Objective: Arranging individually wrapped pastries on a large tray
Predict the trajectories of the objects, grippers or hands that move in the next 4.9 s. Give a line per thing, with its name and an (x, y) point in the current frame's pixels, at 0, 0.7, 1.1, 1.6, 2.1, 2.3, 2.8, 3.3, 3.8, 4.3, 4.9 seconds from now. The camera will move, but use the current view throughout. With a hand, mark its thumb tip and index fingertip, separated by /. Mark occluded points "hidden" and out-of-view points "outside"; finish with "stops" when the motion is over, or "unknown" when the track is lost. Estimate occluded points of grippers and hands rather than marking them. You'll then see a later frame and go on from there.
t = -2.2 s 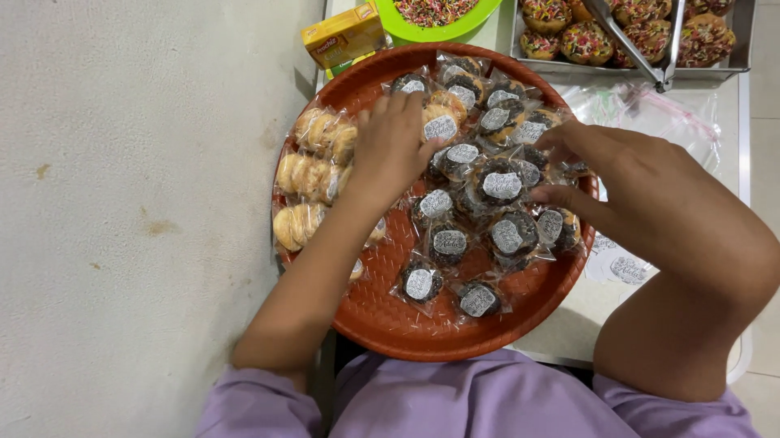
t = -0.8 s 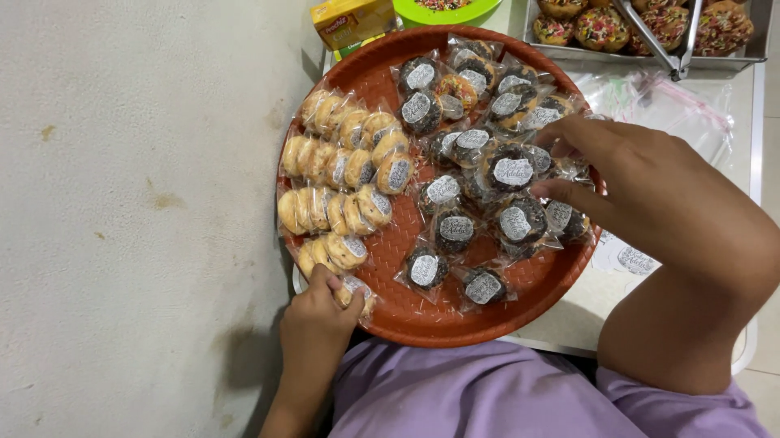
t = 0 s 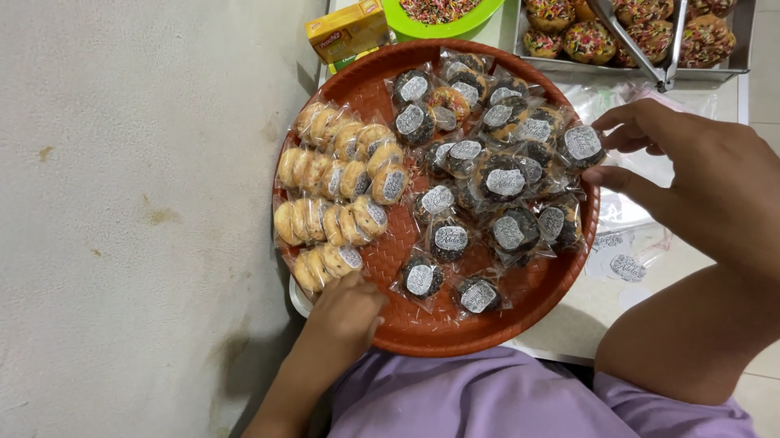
wrapped rainbow sprinkle pastry: (447, 107) (447, 107) (455, 100) (465, 93) (369, 239) (368, 277) (376, 294) (380, 297) (377, 298) (367, 303) (367, 303)
left hand: (378, 322)/(372, 322) (389, 249)/(396, 238) (418, 118)/(463, 92) (433, 119)/(449, 100) (363, 245)/(365, 219) (373, 284)/(361, 266) (376, 295)/(362, 289) (392, 328)/(385, 300) (390, 321)/(380, 303) (297, 270)/(297, 261) (307, 300)/(297, 278)
right hand: (589, 182)/(604, 127) (600, 171)/(614, 117) (592, 176)/(605, 126) (583, 179)/(592, 136) (572, 182)/(578, 130) (565, 185)/(570, 134) (565, 185)/(569, 131) (558, 187)/(563, 132) (559, 187)/(565, 133) (609, 149)/(617, 110) (605, 130)/(614, 116)

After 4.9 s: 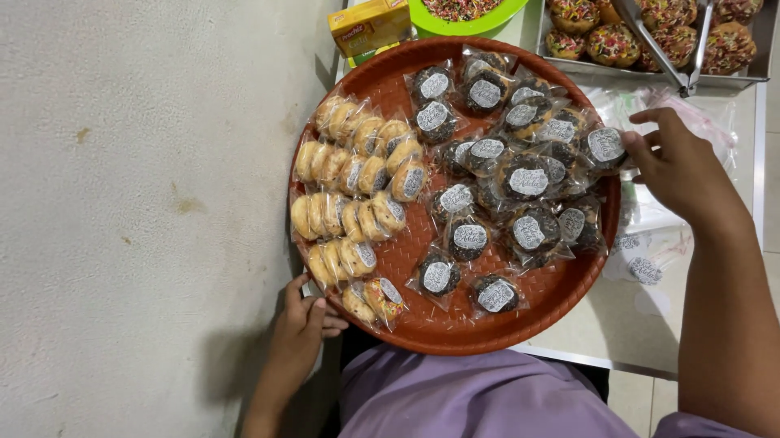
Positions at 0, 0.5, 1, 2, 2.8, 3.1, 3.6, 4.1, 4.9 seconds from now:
wrapped chocolate pastry: (433, 85) (433, 85) (430, 96) (372, 93) hidden hidden hidden hidden hidden
wrapped chocolate pastry: (433, 119) (433, 119) (433, 119) (429, 128) (370, 86) (380, 99) (382, 99) (381, 99) hidden
wrapped chocolate pastry: (484, 66) (484, 66) (484, 66) (484, 66) (484, 66) (478, 74) (469, 88) (460, 101) (383, 85)
wrapped chocolate pastry: (484, 94) (484, 94) (484, 94) (484, 94) (484, 94) (484, 94) (484, 94) (484, 94) (473, 120)
left hand: (320, 298)/(309, 276) (369, 139)/(353, 107) (345, 86)/(349, 90) (356, 96)/(356, 96) (378, 102)/(364, 73) (378, 108)/(365, 76) (381, 113)/(364, 85) (382, 113)/(365, 84) (387, 103)/(370, 69)
right hand: (626, 137)/(634, 123) (460, 81)/(451, 79) (446, 86)/(432, 64) (443, 156)/(408, 124) (388, 101)/(374, 70) (452, 81)/(445, 51) (467, 107)/(484, 68) (461, 120)/(467, 72) (418, 99)/(393, 71)

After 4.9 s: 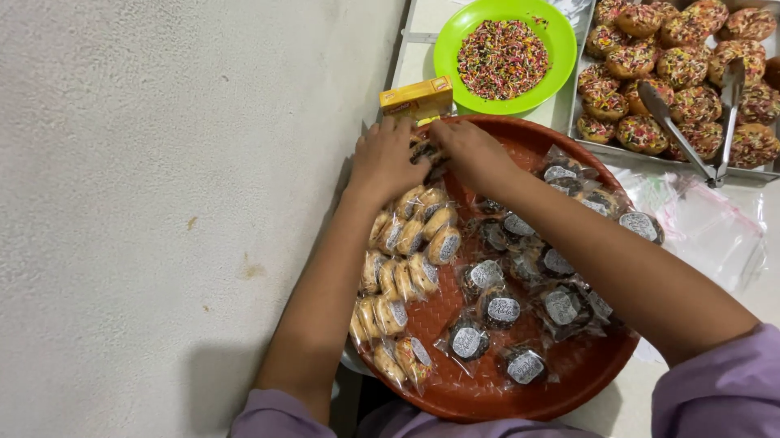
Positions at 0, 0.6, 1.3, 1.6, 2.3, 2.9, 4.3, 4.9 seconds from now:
wrapped chocolate pastry: (424, 148) (435, 164) (437, 162) (438, 161) (442, 161) hidden hidden (437, 166)
wrapped chocolate pastry: (497, 196) (498, 197) (445, 126) (451, 131) stops
wrapped chocolate pastry: (562, 174) (562, 174) (562, 174) (555, 161) (508, 144) (464, 140) (461, 149) (461, 148)
wrapped chocolate pastry: (527, 204) (527, 204) (527, 204) (527, 204) (527, 204) (527, 204) (496, 143) (497, 135)
wrapped chocolate pastry: (597, 204) (597, 204) (597, 204) (597, 204) (597, 204) (597, 204) (597, 204) (575, 215)
left hand: (426, 162)/(412, 132) (433, 170)/(418, 131) (430, 163)/(444, 134) (433, 167)/(442, 141) (437, 167)/(446, 139) (435, 177)/(464, 137) (420, 169)/(468, 142) (408, 176)/(442, 138)
right hand: (453, 158)/(432, 133) (499, 211)/(504, 186) (455, 138)/(454, 118) (548, 178)/(584, 164) (507, 156)/(508, 138) (482, 139)/(481, 125) (529, 124)/(524, 105) (588, 225)/(588, 207)

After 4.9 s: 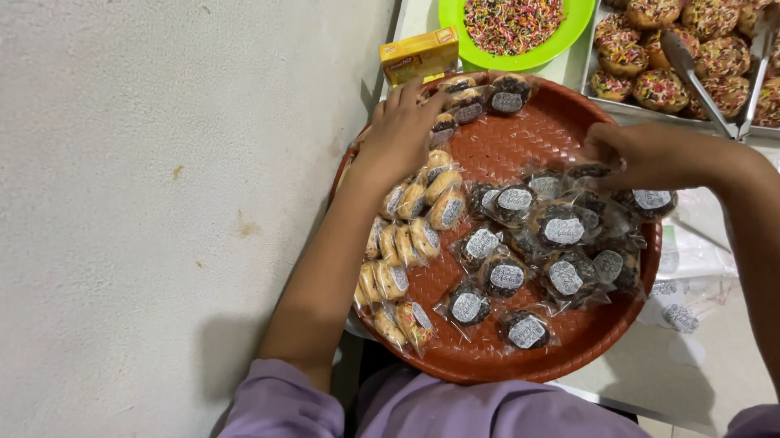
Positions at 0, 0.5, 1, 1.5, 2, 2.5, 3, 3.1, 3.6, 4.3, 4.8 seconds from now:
wrapped chocolate pastry: (589, 173) (481, 114) (496, 107) (496, 106) hidden hidden hidden hidden hidden hidden hidden
wrapped chocolate pastry: hidden hidden (600, 176) (597, 136) (525, 111) (516, 104) (503, 101) (503, 99) (523, 106) stops
wrapped chocolate pastry: hidden hidden (583, 203) (583, 203) (583, 203) (583, 203) (583, 203) (583, 203) (583, 203) (599, 109) (601, 66)
left hand: (411, 138)/(447, 97) (415, 128)/(442, 109) (451, 145)/(482, 134) (458, 137)/(481, 129) (459, 134)/(479, 124) (458, 140)/(481, 120) (456, 142)/(480, 122) (455, 140)/(482, 122) (483, 144)/(512, 121) stops
right hand: (599, 189)/(599, 170) (504, 122)/(487, 98) (531, 106)/(522, 77) (615, 135)/(611, 129) (530, 111)/(532, 91) (557, 109)/(532, 95) (541, 105)/(525, 68) (542, 107)/(529, 78) (562, 126)/(556, 81) (610, 114)/(619, 91) (608, 66)/(620, 39)

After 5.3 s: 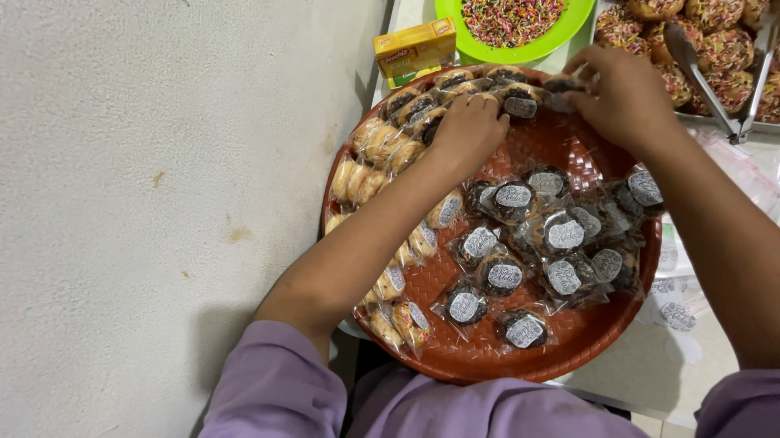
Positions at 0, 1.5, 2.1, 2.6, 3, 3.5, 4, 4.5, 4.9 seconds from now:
wrapped chocolate pastry: (564, 92) (559, 99) (559, 99) (559, 99) (559, 99) (559, 99) (557, 103) (556, 107) (553, 96)
wrapped chocolate pastry: (643, 190) (464, 121) (465, 118) (476, 111) (471, 104) stops
wrapped chocolate pastry: (513, 197) (513, 197) (513, 197) (508, 201) (514, 120) (488, 118) stops
left hand: (481, 138)/(498, 122) (424, 156)/(419, 150) (435, 143)/(458, 127) (450, 149)/(462, 135) (444, 145)/(456, 150) (457, 142)/(461, 143) (464, 142)/(475, 148) (538, 120)/(552, 114) (467, 136)/(477, 136)
right hand: (570, 100)/(566, 75) (469, 139)/(468, 116) (477, 119)/(470, 100) (508, 220)/(527, 196) (520, 130)/(526, 106) (507, 123)/(502, 99) (530, 84)/(506, 79) (318, 368)/(279, 324) (561, 132)/(554, 117)

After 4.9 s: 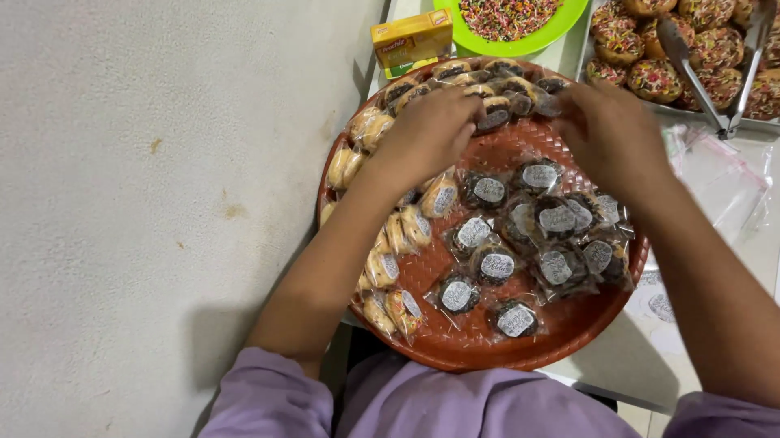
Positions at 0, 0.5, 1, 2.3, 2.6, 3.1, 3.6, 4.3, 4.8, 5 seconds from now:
wrapped chocolate pastry: (539, 176) (548, 161) (551, 109) (552, 108) (552, 108) (552, 108) (552, 108) (552, 108) (552, 108) hidden
wrapped chocolate pastry: (487, 190) (487, 190) (487, 190) (491, 170) (468, 138) (476, 131) (480, 141) (481, 140) (481, 138) hidden
wrapped chocolate pastry: (522, 219) (522, 219) (522, 219) (522, 219) (522, 219) (522, 219) (523, 218) (525, 165) (559, 134) (546, 137)
left hand: (467, 129)/(476, 129) (511, 104)/(540, 80) (515, 80)/(530, 73) (447, 186)/(452, 153) (442, 185)/(443, 160) (456, 158)/(470, 137) (451, 154)/(468, 136) (446, 152)/(467, 134) (445, 162)/(466, 134) (456, 164)/(488, 130)
right hand: (559, 126)/(553, 111) (542, 165)/(567, 160) (558, 121)/(567, 97) (501, 185)/(500, 166) (491, 156)/(486, 127) (488, 148)/(488, 112) (508, 231)/(513, 214) (532, 172)/(523, 155) (570, 129)/(568, 123) (550, 151)/(561, 110)

